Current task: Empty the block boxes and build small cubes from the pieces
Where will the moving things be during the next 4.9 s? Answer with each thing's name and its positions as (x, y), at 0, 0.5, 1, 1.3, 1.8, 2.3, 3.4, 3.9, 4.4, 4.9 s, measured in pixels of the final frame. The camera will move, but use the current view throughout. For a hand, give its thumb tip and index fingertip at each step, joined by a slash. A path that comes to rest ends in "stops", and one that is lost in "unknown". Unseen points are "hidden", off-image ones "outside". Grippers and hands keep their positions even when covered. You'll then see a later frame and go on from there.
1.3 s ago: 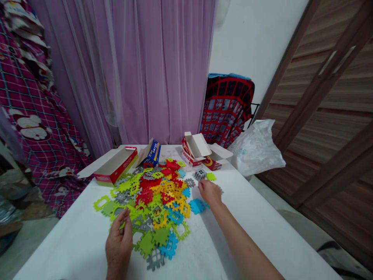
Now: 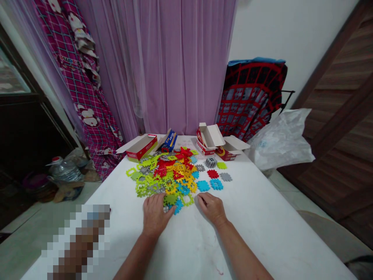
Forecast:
solid green tile: (171, 199) (172, 195) (212, 192) (232, 190) (231, 189) stops
solid green tile: (160, 201) (160, 201) (160, 201) (160, 201) (160, 201) (160, 201) (161, 202) (175, 199) (181, 197) (184, 196)
left hand: (171, 206)/(166, 196) (169, 204)/(164, 192) (173, 204)/(170, 189) (163, 198)/(160, 186) (162, 197)/(158, 186) (160, 196)/(157, 186) (162, 208)/(161, 202) (168, 196)/(169, 203) (176, 200)/(175, 205) (180, 199)/(179, 204)

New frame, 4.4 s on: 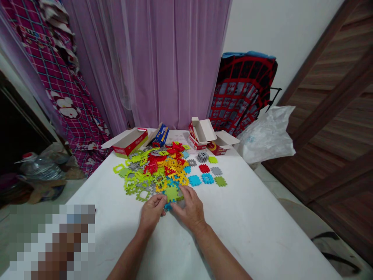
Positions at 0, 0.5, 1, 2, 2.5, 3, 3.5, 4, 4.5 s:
solid green tile: (172, 193) (175, 191) (225, 180) (220, 180) stops
left hand: (167, 196)/(166, 201) (172, 196)/(170, 201) (156, 196)/(155, 190) stops
right hand: (173, 203)/(177, 186) (174, 201)/(179, 188) (225, 185)/(230, 182) (221, 185)/(225, 181) stops

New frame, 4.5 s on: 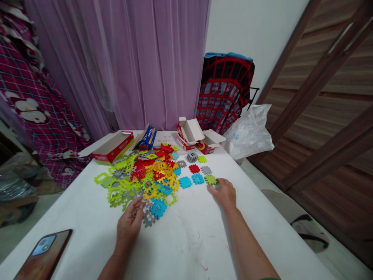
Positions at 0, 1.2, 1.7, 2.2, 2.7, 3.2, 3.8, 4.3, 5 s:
green frame tile: (170, 199) (173, 200) (189, 202) (190, 202) (195, 203) (194, 201) (192, 198) (225, 176) (218, 169)
left hand: (143, 204)/(142, 198) (157, 214)/(156, 204) (159, 216)/(160, 211) stops
right hand: (211, 185)/(216, 180) (177, 203)/(175, 203) (196, 203)/(195, 200) (191, 207)/(188, 194) (203, 210)/(196, 196) (194, 207)/(197, 199) (196, 203)/(194, 202) (225, 180)/(222, 179) (223, 173)/(217, 171)

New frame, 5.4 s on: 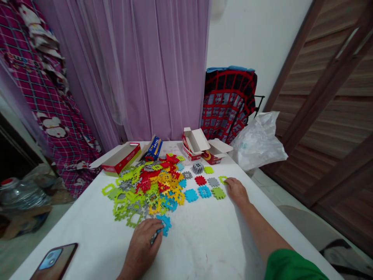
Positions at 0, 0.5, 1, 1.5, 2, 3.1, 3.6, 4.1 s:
green arch frame tile: hidden hidden hidden hidden (168, 209) (159, 222) (164, 209) (185, 214)
left hand: (160, 232)/(164, 228) (158, 227)/(161, 224) (152, 206)/(153, 202) (142, 212)/(150, 204) (139, 220)/(143, 212) (142, 220)/(146, 214) (144, 220)/(147, 217) (143, 221)/(147, 217)
right hand: (230, 185)/(224, 183) (233, 186)/(231, 182) (231, 196)/(229, 190) (213, 202)/(207, 198) (176, 220)/(163, 209) (167, 226)/(155, 222) (162, 222)/(164, 217) (188, 213)/(190, 215)

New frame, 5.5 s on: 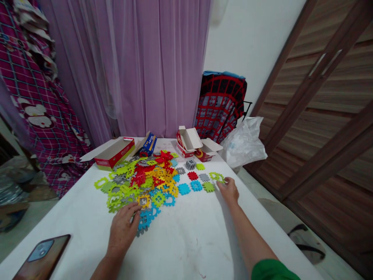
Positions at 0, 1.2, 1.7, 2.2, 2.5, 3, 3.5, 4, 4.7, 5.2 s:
green arch frame tile: (220, 178) (215, 175) (215, 175) (214, 175) (219, 176) (219, 185) (219, 186) (223, 183) (185, 178) (184, 178)
right hand: (218, 182)/(224, 179) (214, 179)/(219, 173) (214, 178)/(219, 173) (214, 178)/(218, 174) (218, 179)/(224, 176) (219, 189)/(224, 183) (219, 189)/(224, 185) (222, 187)/(227, 184) (185, 180)/(189, 178) (186, 179)/(184, 180)

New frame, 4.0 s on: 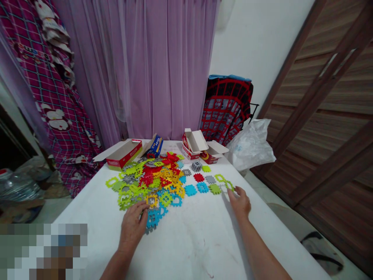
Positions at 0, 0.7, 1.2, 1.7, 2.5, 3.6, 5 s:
green arch frame tile: (230, 186) (191, 180) (190, 180) (189, 179) (185, 181) (189, 181) (189, 181)
blue frame tile: (175, 201) (175, 201) (175, 201) (175, 201) (175, 201) (187, 204) (188, 208)
right hand: (229, 189)/(234, 187) (191, 182)/(195, 179) (193, 181)/(191, 181) (187, 183)/(186, 182) (188, 177)/(185, 178) (192, 206)/(189, 211) (196, 215)/(189, 206)

